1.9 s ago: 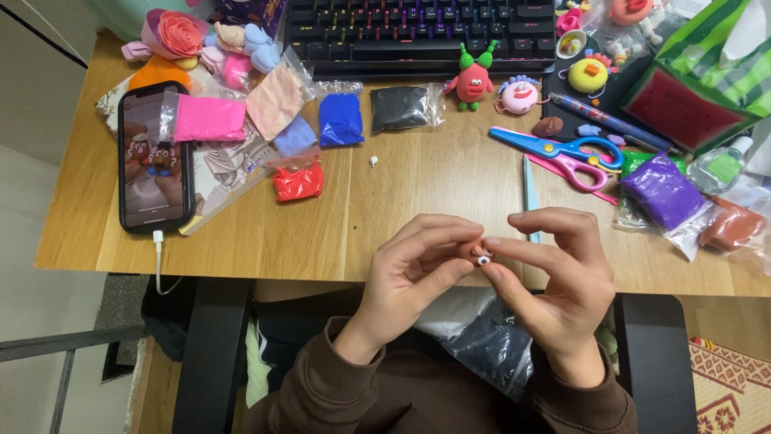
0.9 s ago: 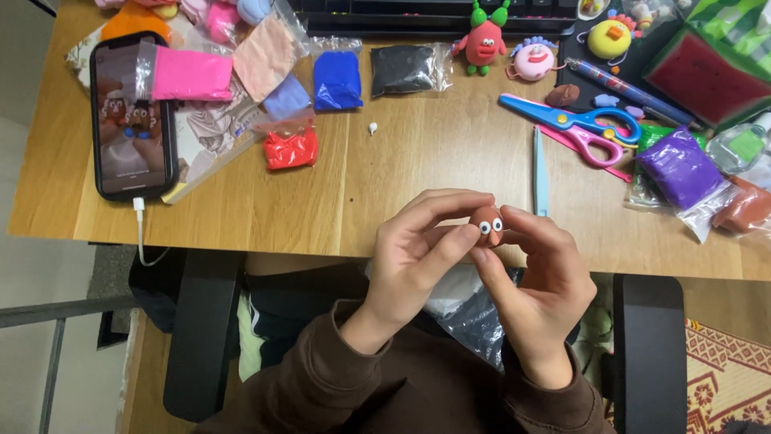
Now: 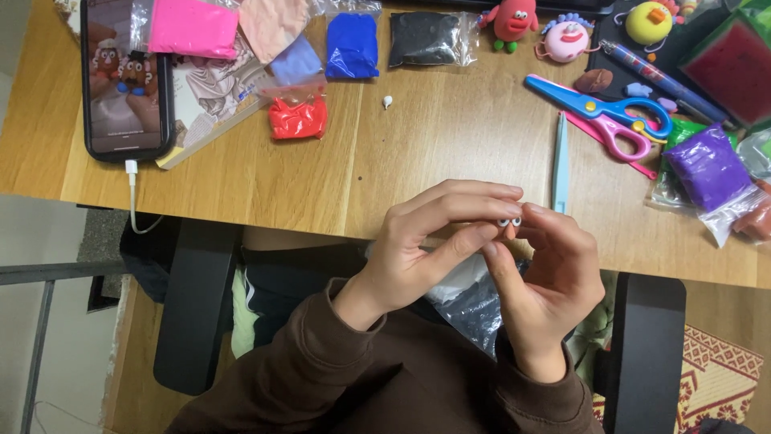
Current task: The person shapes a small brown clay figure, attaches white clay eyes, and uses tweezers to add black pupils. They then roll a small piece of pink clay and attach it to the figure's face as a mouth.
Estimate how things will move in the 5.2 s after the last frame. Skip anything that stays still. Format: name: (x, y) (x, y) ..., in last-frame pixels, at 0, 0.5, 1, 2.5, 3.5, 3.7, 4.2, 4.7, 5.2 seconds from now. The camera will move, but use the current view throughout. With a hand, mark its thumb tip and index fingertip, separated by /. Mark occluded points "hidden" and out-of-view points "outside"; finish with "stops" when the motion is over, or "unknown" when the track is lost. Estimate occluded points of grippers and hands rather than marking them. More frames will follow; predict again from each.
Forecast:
brown clay figure with eyes: (507, 225) (500, 226) (505, 227) (493, 213) (491, 237) (492, 236) (493, 237) (486, 237) (485, 238)
left hand: (492, 231)/(513, 211) (491, 234)/(510, 210) (493, 240)/(510, 202) (481, 225)/(497, 188) (480, 247)/(499, 211) (481, 247)/(499, 211) (483, 247)/(499, 212) (476, 249)/(491, 212) (477, 250)/(494, 213)
right hand: (491, 241)/(535, 215) (489, 245)/(529, 219) (490, 249)/(540, 219) (481, 258)/(534, 209) (490, 241)/(516, 230) (494, 238)/(515, 232) (497, 236)/(517, 229) (474, 247)/(518, 222) (466, 243)/(510, 223)

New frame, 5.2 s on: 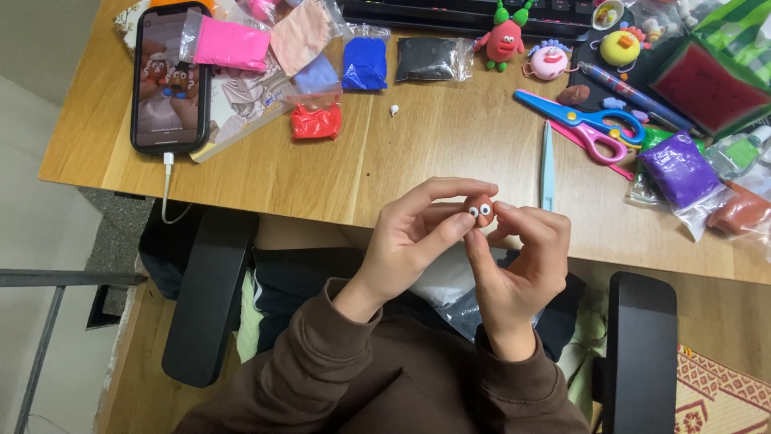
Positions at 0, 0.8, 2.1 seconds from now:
brown clay figure with eyes: (479, 211) (472, 205) (483, 143)
left hand: (472, 217)/(486, 185) (481, 227)/(486, 184) (481, 164)/(495, 127)
right hand: (464, 219)/(501, 199) (467, 228)/(499, 200) (539, 201)/(569, 166)

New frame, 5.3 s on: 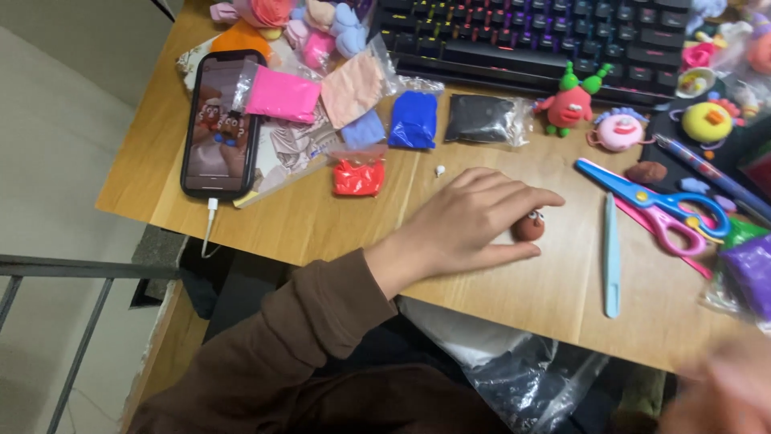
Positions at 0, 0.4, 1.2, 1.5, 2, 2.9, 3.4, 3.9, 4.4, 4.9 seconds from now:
small white clay lump: (440, 170) (440, 170) (440, 170) (468, 194) (539, 253) hidden hidden hidden (473, 158) hidden
left hand: (539, 251)/(557, 201) (535, 216)/(542, 164) (429, 165)/(433, 133) (442, 166)/(443, 159) (544, 236)/(546, 220) (506, 282)/(501, 268) (470, 198)/(478, 188) (451, 192)/(472, 165) (613, 55)/(644, 31) (583, 91)/(592, 67)
right hand: (692, 279)/(691, 275) (604, 195)/(600, 188) (610, 181)/(606, 172) (633, 173)/(627, 173) (547, 261)/(543, 252) (565, 277)/(543, 278) (583, 274)/(560, 278) (593, 266)/(583, 264) (640, 65)/(639, 77) (594, 119)/(588, 126)

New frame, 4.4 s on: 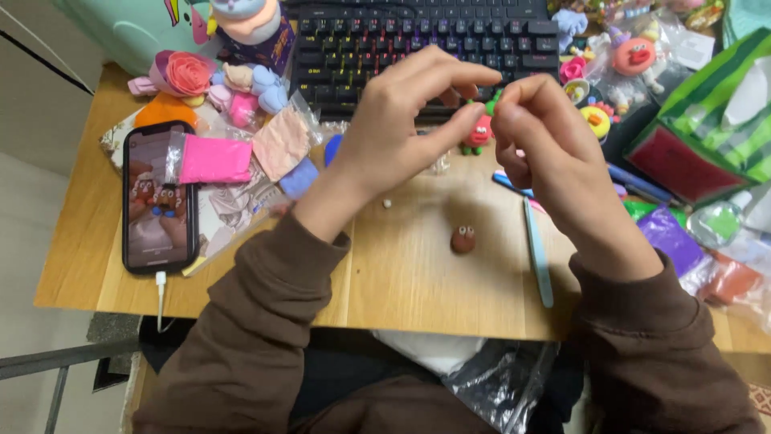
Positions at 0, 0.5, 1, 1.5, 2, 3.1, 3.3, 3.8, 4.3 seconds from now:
left hand: (479, 103)/(496, 84) (467, 130)/(468, 112) (463, 135)/(462, 129) (462, 136)/(460, 135) (449, 128)/(447, 126) (437, 177)/(426, 188) (440, 182)/(425, 189) (446, 177)/(421, 189) (447, 182)/(423, 189)
right hand: (504, 106)/(506, 115) (489, 145)/(486, 150) (486, 177)/(484, 173) (479, 170)/(480, 172) (493, 146)/(485, 160) (504, 141)/(493, 151) (510, 146)/(500, 152) (518, 123)/(496, 127) (523, 128)/(523, 149)

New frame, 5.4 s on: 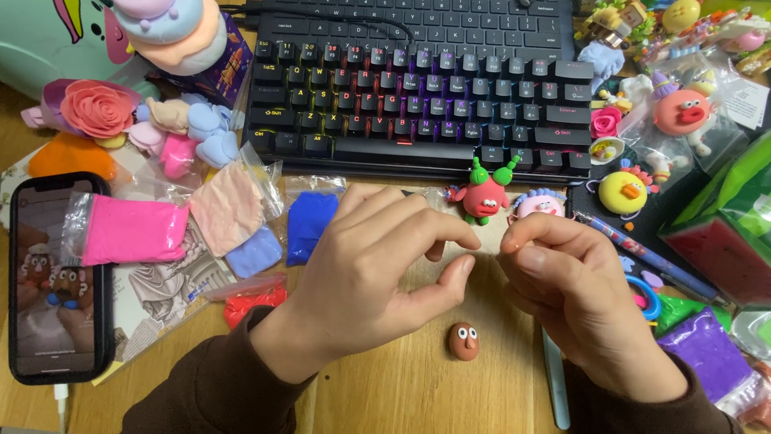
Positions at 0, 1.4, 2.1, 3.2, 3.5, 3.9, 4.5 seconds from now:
left hand: (465, 251)/(468, 249) (479, 261)/(488, 255) (470, 240)/(468, 249) (486, 264)/(479, 264) (472, 257)/(483, 254) (484, 267)/(473, 252) (482, 258)/(488, 251)
right hand: (519, 254)/(504, 255) (504, 268)/(484, 264) (491, 267)/(475, 253) (506, 261)/(499, 269) (520, 258)/(498, 265) (516, 247)/(510, 252) (522, 242)/(514, 242)

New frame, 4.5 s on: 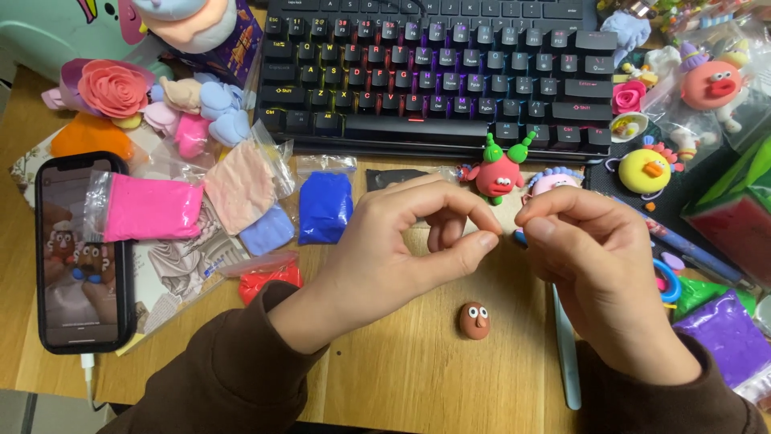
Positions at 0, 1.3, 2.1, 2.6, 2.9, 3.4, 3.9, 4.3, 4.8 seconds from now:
left hand: (490, 239)/(496, 231) (487, 236)/(491, 231) (485, 236)/(495, 225) (478, 221)/(495, 216) (478, 209)/(500, 217) (475, 207)/(493, 214) (450, 182)/(499, 198) (467, 201)/(498, 191) (470, 204)/(494, 204)
right hand: (533, 224)/(524, 225) (521, 234)/(513, 239) (548, 241)/(513, 230) (551, 231)/(513, 228) (547, 232)/(512, 226) (553, 229)/(514, 218) (552, 227)/(513, 209) (547, 215)/(508, 202) (545, 212)/(519, 215)

